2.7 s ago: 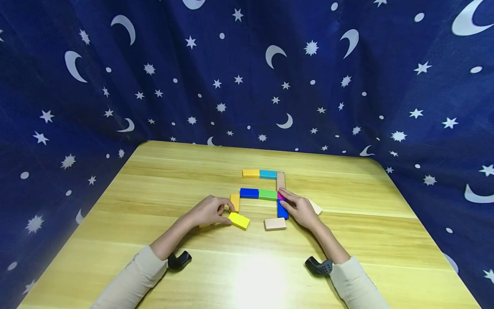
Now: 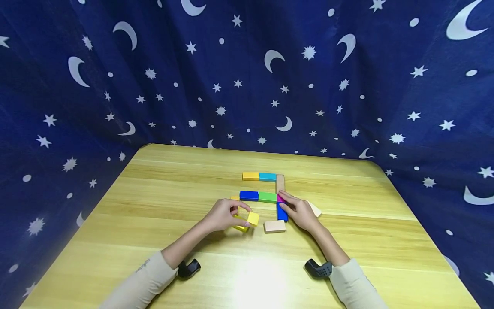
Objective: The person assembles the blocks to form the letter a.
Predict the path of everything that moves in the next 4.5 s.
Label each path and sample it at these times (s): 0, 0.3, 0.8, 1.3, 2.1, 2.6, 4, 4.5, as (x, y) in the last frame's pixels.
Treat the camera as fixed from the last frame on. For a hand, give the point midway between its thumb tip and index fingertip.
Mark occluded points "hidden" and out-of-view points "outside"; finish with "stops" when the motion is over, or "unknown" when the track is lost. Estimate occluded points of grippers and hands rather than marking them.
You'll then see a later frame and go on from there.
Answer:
left hand: (255, 222) (261, 224) (260, 230) (261, 231) (258, 227) (245, 227) (249, 225) (245, 206)

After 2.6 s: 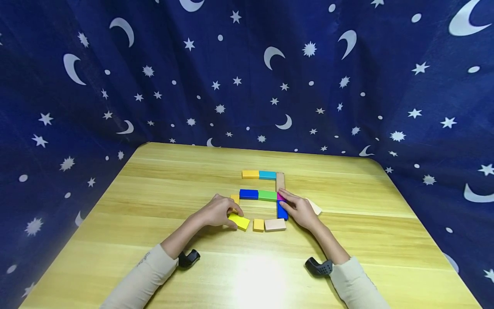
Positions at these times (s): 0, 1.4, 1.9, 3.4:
left hand: (245, 226) (249, 224) (245, 205) (239, 205)
right hand: (285, 198) (285, 198) (287, 197) (320, 212)

